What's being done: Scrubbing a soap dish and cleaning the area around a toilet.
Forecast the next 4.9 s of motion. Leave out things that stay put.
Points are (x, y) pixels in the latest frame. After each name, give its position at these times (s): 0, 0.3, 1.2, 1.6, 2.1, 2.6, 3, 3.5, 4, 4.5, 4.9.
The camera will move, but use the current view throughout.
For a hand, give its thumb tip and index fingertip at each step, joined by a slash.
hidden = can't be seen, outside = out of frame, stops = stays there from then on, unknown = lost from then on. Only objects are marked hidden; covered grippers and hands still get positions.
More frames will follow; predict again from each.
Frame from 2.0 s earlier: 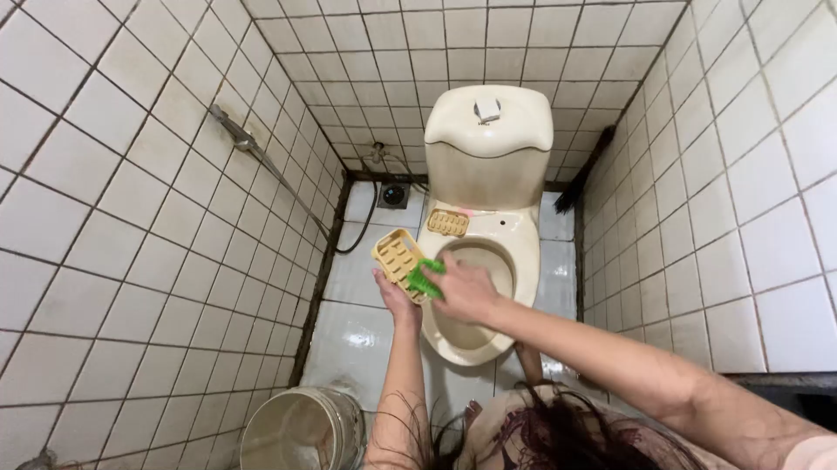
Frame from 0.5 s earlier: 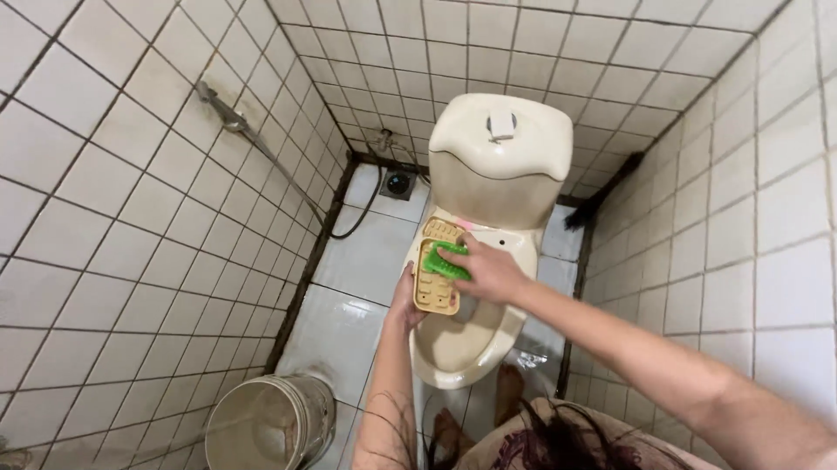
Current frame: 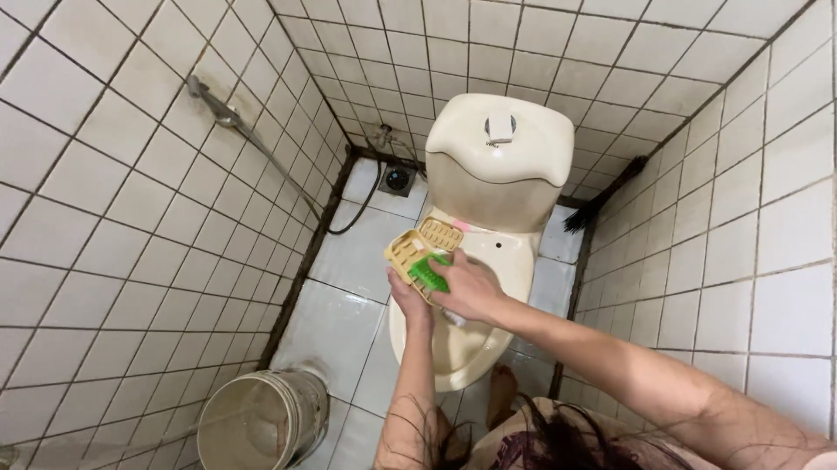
yellow slotted soap dish: (412, 264) (411, 264) (429, 301) (411, 322) (400, 311) (414, 326) (405, 318) (397, 311) (406, 296) (456, 227) (466, 214)
green scrub brush with white bristles: (434, 277) (431, 288) (440, 313) (414, 361) (416, 371) (426, 348) (415, 355) (410, 376) (421, 364) (513, 252) (524, 165)
left hand: (388, 270)/(408, 257) (386, 276)/(403, 263) (397, 285)/(431, 281) (392, 307)/(419, 307) (366, 296)/(400, 296) (381, 303)/(418, 301) (374, 311)/(403, 297) (363, 312)/(387, 295) (372, 294)/(406, 282) (446, 220)/(450, 224) (451, 204)/(458, 205)
right hand: (433, 299)/(428, 261) (430, 309)/(423, 273) (433, 332)/(418, 304) (426, 388)/(394, 358) (425, 392)/(393, 370) (413, 378)/(417, 328) (411, 389)/(411, 336) (411, 406)/(407, 356) (413, 388)/(415, 343) (510, 267)/(509, 230) (522, 190)/(520, 149)

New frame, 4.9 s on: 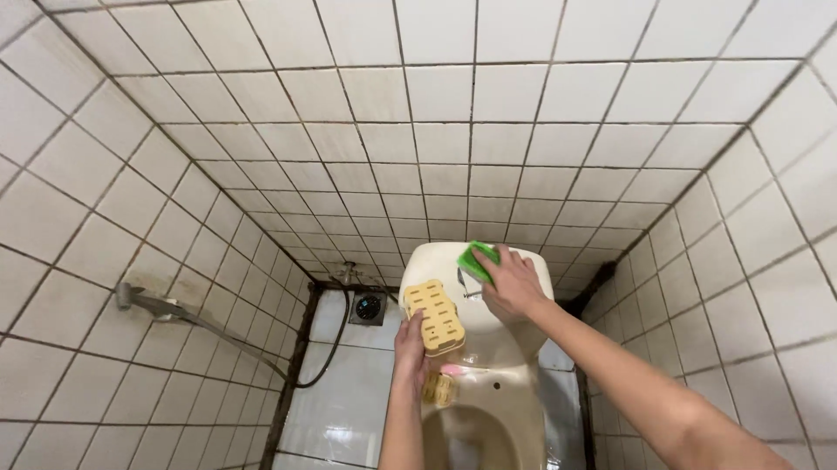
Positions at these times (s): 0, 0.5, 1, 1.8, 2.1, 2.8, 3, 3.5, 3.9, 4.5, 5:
yellow slotted soap dish: (434, 317) (431, 322) (422, 319) (403, 400) outside (376, 427) (389, 434) (400, 437) (379, 467) (359, 466) (364, 433)
green scrub brush with white bristles: (481, 262) (457, 259) (456, 247) (398, 374) (376, 433) outside (436, 443) (446, 425) (402, 463) (374, 465) outside
left hand: (417, 311)/(425, 308) (411, 315)/(422, 315) (412, 317)/(414, 314) (381, 399)/(396, 389) outside (359, 448)/(374, 433) (366, 438)/(365, 430) (340, 437)/(367, 421) (332, 453)/(363, 462) outside/(341, 468) (312, 459)/(340, 457)
right hand: (485, 288)/(475, 248) (472, 303)/(441, 249) (447, 267)/(450, 225) (398, 394)/(396, 346) (374, 453)/(365, 410) outside (430, 458)/(435, 399) (442, 433)/(435, 430) outside/(368, 417) outside/(365, 422) outside/(333, 462)

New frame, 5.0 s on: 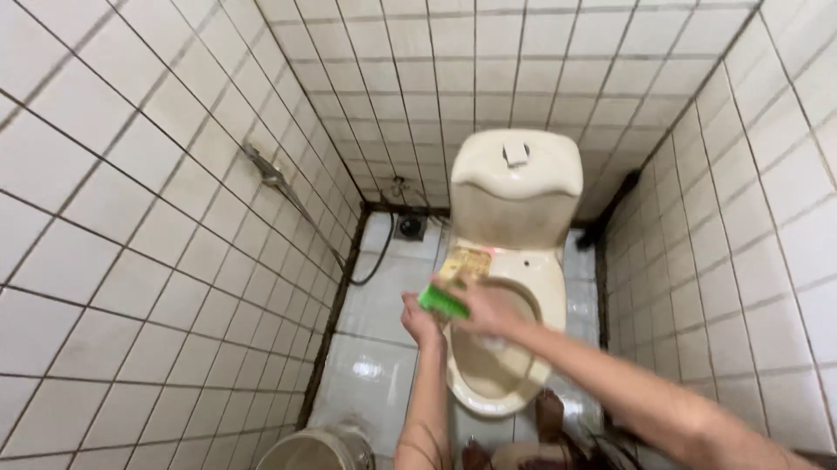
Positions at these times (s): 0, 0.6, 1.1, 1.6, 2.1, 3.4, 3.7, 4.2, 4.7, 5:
yellow slotted soap dish: (443, 279) (460, 312) (456, 289) (449, 291) (449, 298) (463, 306) (472, 314) (489, 314) (474, 307) (451, 303)
green scrub brush with white bristles: (446, 305) (484, 273) (492, 275) (464, 270) (467, 287) (483, 296) (489, 307) (513, 296) (490, 289) (481, 287)
left hand: (403, 294)/(424, 295) (424, 303)/(437, 316) (468, 297)/(456, 287) (462, 293)/(448, 293) (464, 301)/(450, 300) (477, 313)/(457, 307) (486, 323)/(469, 309) (496, 333)/(481, 314) (489, 307)/(476, 308) (459, 311)/(447, 307)
right hand: (450, 324)/(431, 277) (486, 294)/(475, 248) (485, 280)/(470, 249) (460, 287)/(458, 247) (467, 302)/(460, 261) (476, 317)/(474, 274) (490, 332)/(475, 291) (510, 311)/(498, 262) (493, 307)/(481, 269) (482, 303)/(472, 268)

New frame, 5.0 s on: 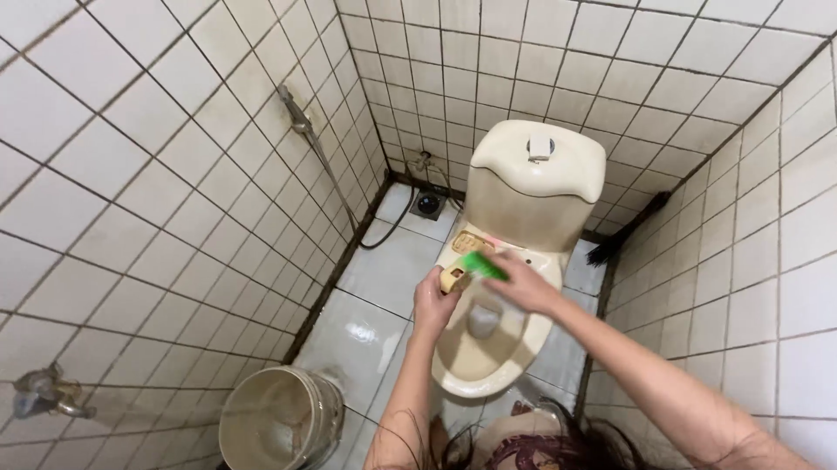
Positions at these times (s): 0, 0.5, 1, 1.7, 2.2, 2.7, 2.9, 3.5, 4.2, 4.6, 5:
yellow slotted soap dish: (452, 278) (438, 276) (452, 279) (458, 239) (472, 259) (475, 256) (478, 259) (488, 256) (492, 259) (476, 252) (470, 256)
green scrub brush with white bristles: (485, 268) (461, 270) (470, 272) (462, 236) (507, 260) (493, 256) (512, 249) (502, 249) (513, 249) (486, 267) (484, 269)
left hand: (459, 288)/(448, 282) (445, 283)/(433, 277) (453, 288)/(450, 276) (452, 244)/(452, 258) (451, 247)/(437, 254) (470, 245)/(487, 260) (460, 248)/(485, 258) (468, 243)/(500, 252) (473, 246)/(499, 261) (458, 257)/(487, 258) (455, 260)/(474, 263)
right hand: (484, 283)/(480, 248) (462, 285)/(460, 243) (470, 286)/(468, 251) (453, 248)/(457, 217) (499, 242)/(493, 245) (505, 233)/(479, 243) (526, 223)/(496, 235) (507, 269)/(491, 241) (519, 277)/(503, 246) (491, 282)/(489, 249) (487, 283)/(487, 252)

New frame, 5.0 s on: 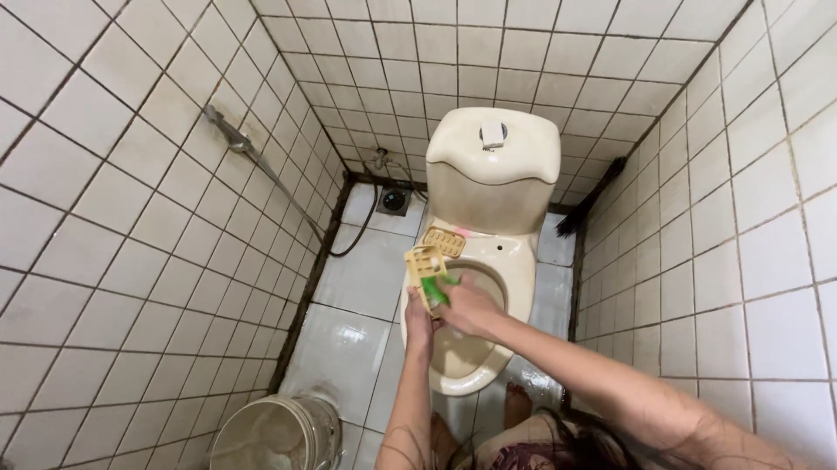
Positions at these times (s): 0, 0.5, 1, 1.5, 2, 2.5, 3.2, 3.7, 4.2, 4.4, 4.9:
yellow slotted soap dish: (425, 277) (413, 285) (398, 289) (409, 290) (444, 283) (451, 297) (424, 291) (424, 291) (429, 305) (429, 297) (446, 277)
green scrub brush with white bristles: (438, 291) (432, 288) (413, 279) (416, 279) (459, 273) (466, 282) (428, 293) (426, 290) (425, 301) (434, 287) (462, 268)
left hand: (409, 285)/(431, 282) (396, 286)/(420, 291) (370, 294)/(398, 286) (383, 289)/(414, 291) (415, 282)/(446, 287) (425, 283)/(458, 281) (392, 284)/(417, 275) (397, 284)/(407, 277) (390, 288)/(417, 277) (388, 279)/(412, 271) (416, 261)/(445, 256)
right hand: (443, 306)/(439, 273) (431, 304)/(427, 270) (416, 299)/(410, 267) (411, 292)/(410, 259) (466, 293)/(456, 256) (470, 282)/(462, 255) (435, 319)/(422, 275) (426, 326)/(419, 281) (431, 321)/(416, 288) (437, 309)/(426, 270) (466, 286)/(455, 254)

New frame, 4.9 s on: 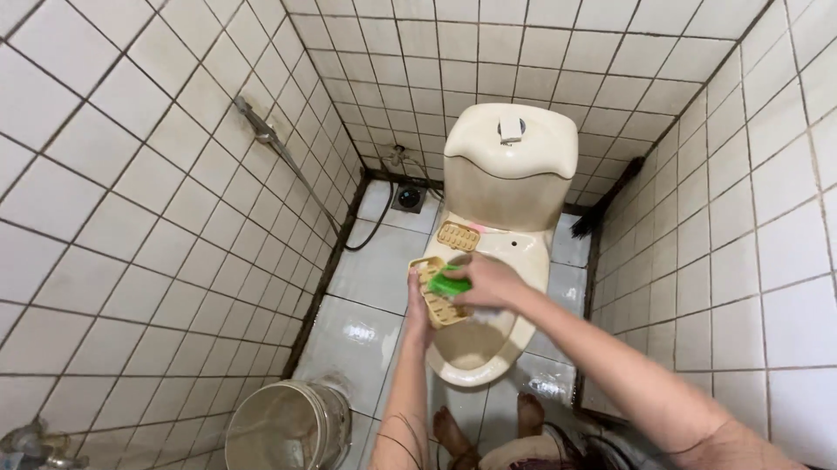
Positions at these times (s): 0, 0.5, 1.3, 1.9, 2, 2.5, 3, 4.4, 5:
yellow slotted soap dish: (438, 291) (458, 291) (456, 294) (460, 302) (470, 299) (474, 296) (462, 307) (470, 315) (447, 308)
green scrub brush with white bristles: (452, 283) (469, 263) (481, 285) (472, 291) (476, 273) (487, 287) (478, 281) (475, 296) (470, 304)
left hand: (408, 275)/(438, 270) (435, 265)/(462, 270) (428, 273)/(449, 277) (438, 276)/(460, 280) (456, 273)/(464, 273) (448, 277)/(462, 272) (437, 289)/(459, 291) (453, 294)/(464, 299) (421, 296)/(438, 289)
right hand: (456, 302)/(446, 269) (474, 294)/(455, 262) (478, 285)/(472, 264) (460, 289)/(456, 269) (468, 285)/(474, 262) (481, 288)/(475, 270) (477, 298)/(479, 263) (478, 310)/(474, 291) (471, 318)/(463, 280)

